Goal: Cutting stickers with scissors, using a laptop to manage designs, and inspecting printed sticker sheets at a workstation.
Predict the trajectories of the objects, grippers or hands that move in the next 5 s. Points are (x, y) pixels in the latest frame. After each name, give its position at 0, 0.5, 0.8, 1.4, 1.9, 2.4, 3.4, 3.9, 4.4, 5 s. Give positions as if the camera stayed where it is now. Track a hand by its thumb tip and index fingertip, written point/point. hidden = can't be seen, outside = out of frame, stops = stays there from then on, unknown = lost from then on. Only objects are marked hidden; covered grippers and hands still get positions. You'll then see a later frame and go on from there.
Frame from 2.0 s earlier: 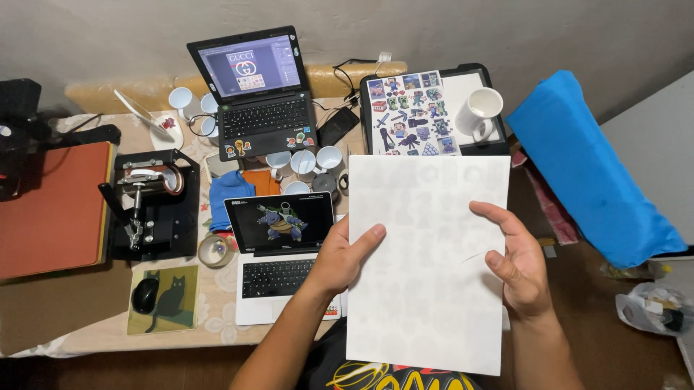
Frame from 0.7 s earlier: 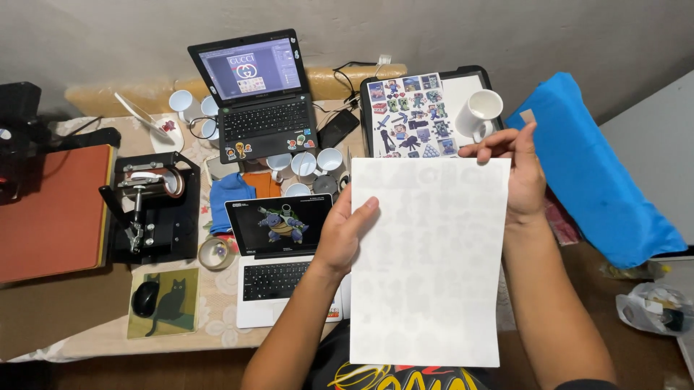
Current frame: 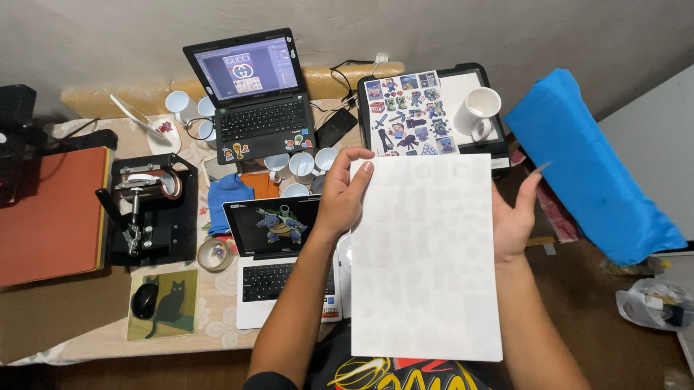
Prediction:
white paper sheets with faint print showing through: (424, 256) (421, 243) (420, 248) (421, 202) (424, 191) (394, 153) (383, 127) (398, 127) (414, 165) (468, 256)
small strip of white tape: (543, 167) (519, 281) (519, 280) (514, 229) (523, 208) (509, 264) (407, 342) (398, 349) (472, 306) (465, 139)
left hand: (365, 164)/(370, 154) (353, 158)/(356, 156) (361, 178)/(361, 158) (381, 210)/(378, 202) (385, 210)/(381, 201) (359, 191)/(353, 173) (369, 204)/(351, 173) (375, 206)/(354, 172) (377, 227)/(371, 197) (396, 279)/(404, 250)
right hand: (541, 180)/(466, 161) (514, 280)/(478, 229) (521, 278)/(462, 247) (530, 226)/(461, 202) (535, 202)/(458, 187) (525, 266)/(472, 212) (412, 329)/(400, 271) (402, 334)/(384, 283) (483, 305)/(476, 276) (476, 130)/(465, 123)

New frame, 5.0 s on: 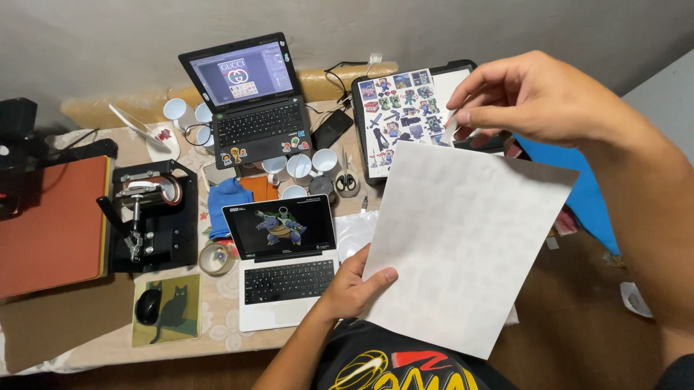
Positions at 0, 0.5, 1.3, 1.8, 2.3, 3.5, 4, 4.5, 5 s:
white paper sheets with faint print showing through: (461, 247) (455, 240) (450, 249) (450, 253) (446, 248) (452, 241) (450, 243) (452, 245) (451, 249)
small strip of white tape: (450, 129) (444, 139) (441, 152) (444, 158) (439, 151) (436, 154) hidden hidden hidden
left hand: (391, 272)/(399, 243) (392, 268)/(398, 239) (396, 267)/(398, 239) (397, 268)/(400, 240) (411, 248)/(405, 249) (415, 209)/(419, 194) (419, 204)/(418, 210) (412, 218)/(419, 204) (411, 224)/(419, 204)
right hand: (460, 120)/(449, 114) (448, 137)/(440, 133) (449, 161)/(434, 134) (443, 173)/(433, 141) (440, 163)/(435, 141) (447, 146)/(436, 136) (439, 163)/(430, 141) (429, 176)/(427, 148) (437, 155)/(428, 144)

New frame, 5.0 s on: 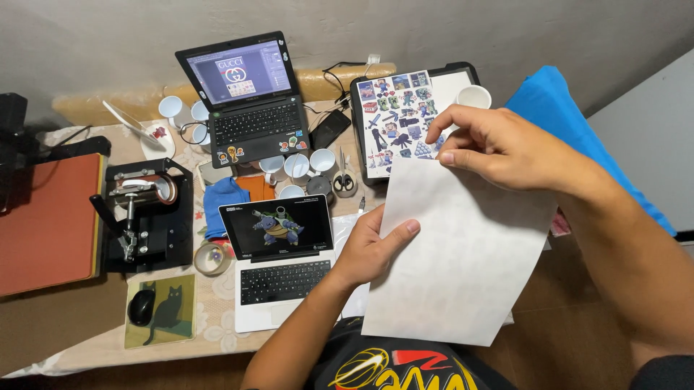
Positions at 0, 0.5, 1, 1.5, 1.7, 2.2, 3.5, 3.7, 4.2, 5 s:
white paper sheets with faint print showing through: (453, 251) (429, 246) (362, 228) (411, 196) (419, 168) (412, 161) (408, 156) stops
small strip of white tape: hidden hidden hidden hidden hidden hidden hidden hidden (465, 107) (449, 132)
left hand: (413, 225)/(421, 206) (387, 220)/(394, 199) (329, 199)/(329, 200) (373, 217)/(368, 203) (384, 209)/(380, 200) (377, 208)/(371, 205) (376, 253)/(370, 239) (374, 260)/(372, 248) (374, 255)/(373, 243) (405, 214)/(399, 200)
right hand: (441, 157)/(432, 146) (472, 143)/(479, 105) (408, 269)/(413, 259) (433, 225)/(438, 218) (435, 195)/(440, 187) (450, 192)/(445, 196) (461, 125)/(465, 112) (462, 123)/(464, 121) (459, 125)/(463, 106) (459, 125)/(463, 114)

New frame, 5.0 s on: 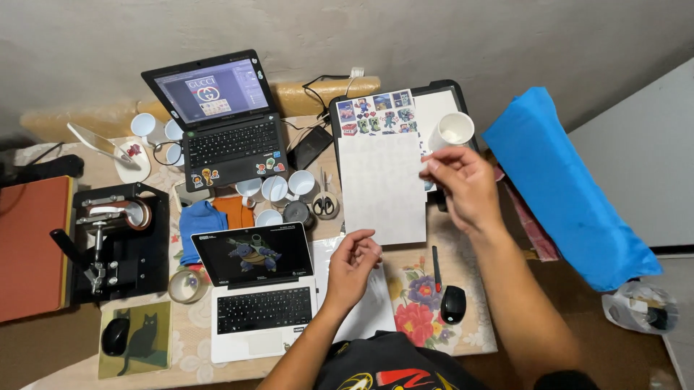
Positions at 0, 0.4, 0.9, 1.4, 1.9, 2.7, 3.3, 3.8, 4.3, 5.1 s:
white paper sheets with faint print showing through: (383, 188) (383, 188) (383, 188) (383, 188) (383, 188) (381, 194) (378, 206) (372, 249) (391, 273) (392, 257)
small strip of white tape: (421, 169) (394, 233) (393, 249) (419, 262) (429, 251) (414, 220) (421, 249) (468, 228) (437, 166) (429, 166)
left hand: (378, 250)/(373, 234) (384, 237)/(389, 234) (389, 249)/(392, 255) (357, 256)/(360, 257) (317, 178)/(315, 174) (352, 195)/(333, 191) (349, 201)/(343, 198) (344, 224)/(337, 225) (364, 241)/(356, 245) (365, 231)/(358, 237)
right hand: (431, 163)/(435, 151) (408, 227)/(402, 219) (394, 259)/(393, 245) (428, 249)/(421, 249) (442, 243)/(435, 240) (421, 208)/(413, 215) (428, 242)/(416, 231) (479, 215)/(461, 209) (437, 156)/(437, 145) (431, 164)/(430, 154)

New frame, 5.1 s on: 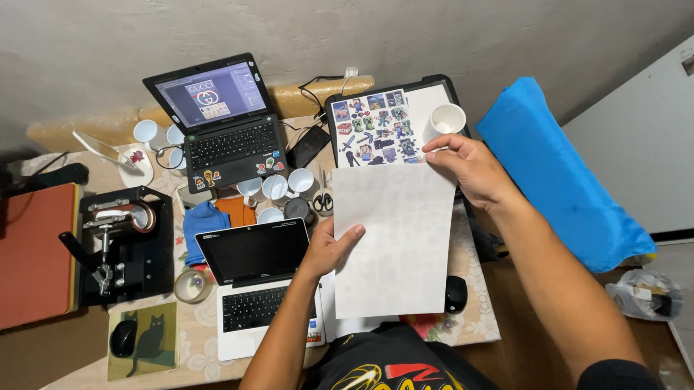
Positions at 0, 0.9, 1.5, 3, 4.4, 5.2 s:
white paper sheets with faint print showing through: (393, 239) (395, 242) (395, 245) (400, 248) (372, 205) (372, 173)
left hand: (366, 222)/(360, 228) (369, 225)/(364, 229) (368, 226)/(363, 229) (374, 228)/(369, 233) (337, 202)/(334, 201) (340, 178)/(321, 173)
right hand: (427, 155)/(426, 146) (432, 175)/(429, 154) (433, 169)/(428, 157) (439, 178)/(436, 148) (428, 236)/(425, 220) (444, 146)/(446, 137)

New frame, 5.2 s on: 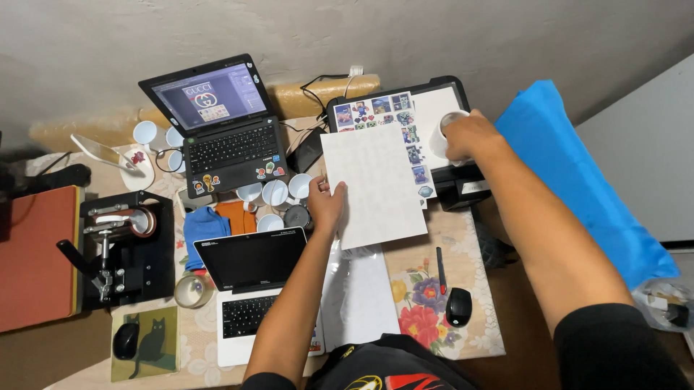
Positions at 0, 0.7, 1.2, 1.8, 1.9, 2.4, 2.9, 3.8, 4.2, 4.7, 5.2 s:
white paper sheets with faint print showing through: (374, 186) (370, 186) (370, 186) (370, 186) (370, 186) (370, 186) (370, 186) (370, 186) (370, 186) (370, 184) (369, 200)
small strip of white tape: hidden hidden (454, 122) (424, 157) (411, 184) (389, 227) (390, 233) (399, 231) (427, 224) (422, 223) (420, 222)
left hand: (342, 185)/(324, 179) (336, 237)/(321, 225) (341, 255)/(329, 243) (369, 232)/(368, 225) (377, 225)/(379, 216) (383, 230)/(391, 230) (380, 232)/(389, 237) (385, 241)/(388, 246) (305, 177)/(307, 179) (336, 185)/(333, 187) (349, 212)/(346, 202)
right hand: (453, 153)/(455, 143) (450, 148)/(446, 134) (454, 131)/(455, 117) (435, 149)/(428, 146) (420, 174)/(416, 165) (396, 229)/(392, 219) (392, 238)/(395, 230) (398, 237)/(395, 236) (437, 216)/(432, 216) (427, 221)/(421, 219) (422, 218)/(419, 217)

